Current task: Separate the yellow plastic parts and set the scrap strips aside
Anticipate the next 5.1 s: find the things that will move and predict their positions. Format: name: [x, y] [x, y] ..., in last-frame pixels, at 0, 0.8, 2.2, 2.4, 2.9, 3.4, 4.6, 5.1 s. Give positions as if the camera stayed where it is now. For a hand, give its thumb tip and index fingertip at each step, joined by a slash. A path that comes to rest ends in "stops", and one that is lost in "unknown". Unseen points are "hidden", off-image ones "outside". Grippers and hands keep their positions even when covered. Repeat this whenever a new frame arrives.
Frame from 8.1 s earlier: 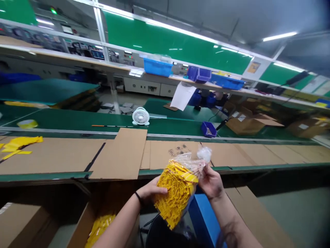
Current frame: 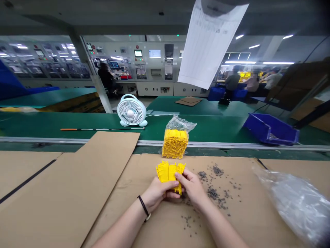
bunch of flat yellow plastic parts: [170, 174] [173, 175] [170, 179] [170, 175] [175, 175] [178, 189] [179, 178] [178, 180]
left hand: [179, 183]/[180, 176] [183, 184]/[179, 175] [172, 172]/[175, 170] [173, 174]/[171, 170] [176, 177]/[173, 169] [180, 201]/[183, 192] [178, 179]/[179, 174] [179, 180]/[178, 177]
right hand: [176, 174]/[173, 173] [176, 175]/[174, 171] [176, 188]/[169, 183] [177, 180]/[177, 170] [183, 169]/[183, 169] [180, 198]/[177, 197] [184, 169]/[183, 171] [179, 175]/[181, 173]

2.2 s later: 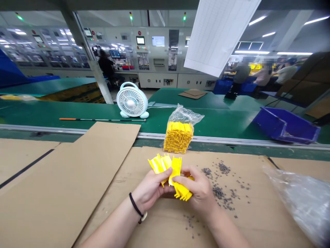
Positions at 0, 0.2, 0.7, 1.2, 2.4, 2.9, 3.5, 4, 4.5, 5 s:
bunch of flat yellow plastic parts: [171, 176] [172, 171] [178, 172] [181, 188] [182, 175] [181, 177] [186, 177] [187, 177] [188, 181] [185, 176]
left hand: [174, 169]/[177, 166] [175, 170]/[173, 166] [178, 174]/[175, 165] [183, 202]/[186, 192] [181, 177]/[181, 170] [182, 177]/[180, 174] [182, 175]/[176, 173] [183, 176]/[185, 175] [187, 187]/[180, 176] [170, 164]/[173, 165]
right hand: [179, 187]/[171, 181] [180, 177]/[180, 166] [187, 166]/[186, 165] [183, 200]/[179, 197] [188, 166]/[187, 167] [182, 172]/[184, 169] [188, 168]/[192, 165] [186, 168]/[188, 166] [185, 170]/[184, 172] [186, 181]/[184, 175]

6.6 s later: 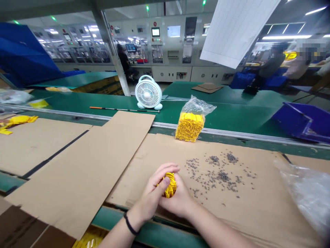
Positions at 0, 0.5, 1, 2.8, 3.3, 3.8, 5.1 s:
bunch of flat yellow plastic parts: [169, 185] [164, 187] [165, 189] [174, 182] [155, 218] [133, 202] [173, 165]
left hand: [167, 178]/[176, 167] [161, 177]/[164, 167] [162, 182]/[161, 166] unknown
right hand: [157, 198]/[160, 177] [159, 200]/[161, 177] [160, 202]/[162, 187] [171, 191]/[174, 192] [162, 218]/[150, 210] [140, 206]/[138, 201] unknown

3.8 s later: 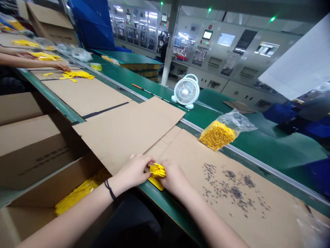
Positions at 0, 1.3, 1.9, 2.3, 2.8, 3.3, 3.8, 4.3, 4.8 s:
bunch of flat yellow plastic parts: [157, 170] [205, 156] [204, 146] [196, 139] [200, 143] [206, 148] [211, 153] stops
left hand: [151, 172]/[154, 166] [211, 182]/[217, 162] [212, 154]/[212, 150] [200, 143]/[201, 140] [206, 149]/[205, 147] [213, 157]/[213, 153] [220, 164]/[219, 160] [219, 165]/[219, 161] [217, 162]/[217, 157]

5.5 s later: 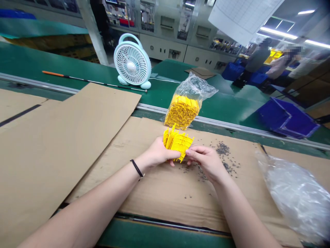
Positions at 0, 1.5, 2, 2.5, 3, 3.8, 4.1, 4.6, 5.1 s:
bunch of flat yellow plastic parts: [177, 144] [85, 111] [173, 144] [173, 145] [173, 144] [169, 141] [170, 142] [171, 142] [174, 145]
left hand: [183, 156]/[185, 147] [100, 110]/[100, 107] [183, 152]/[181, 145] [181, 151]/[179, 146] [180, 152]/[180, 146] [176, 147]/[176, 142] [176, 148]/[176, 143] [176, 149]/[176, 144] [179, 153]/[179, 147]
right hand: [187, 153]/[185, 154] [186, 152]/[186, 156] [192, 145]/[189, 147] [190, 145]/[190, 148] [187, 154]/[188, 145] [191, 160]/[186, 162] [183, 159]/[180, 163] [184, 158]/[182, 160] [188, 148]/[187, 150]

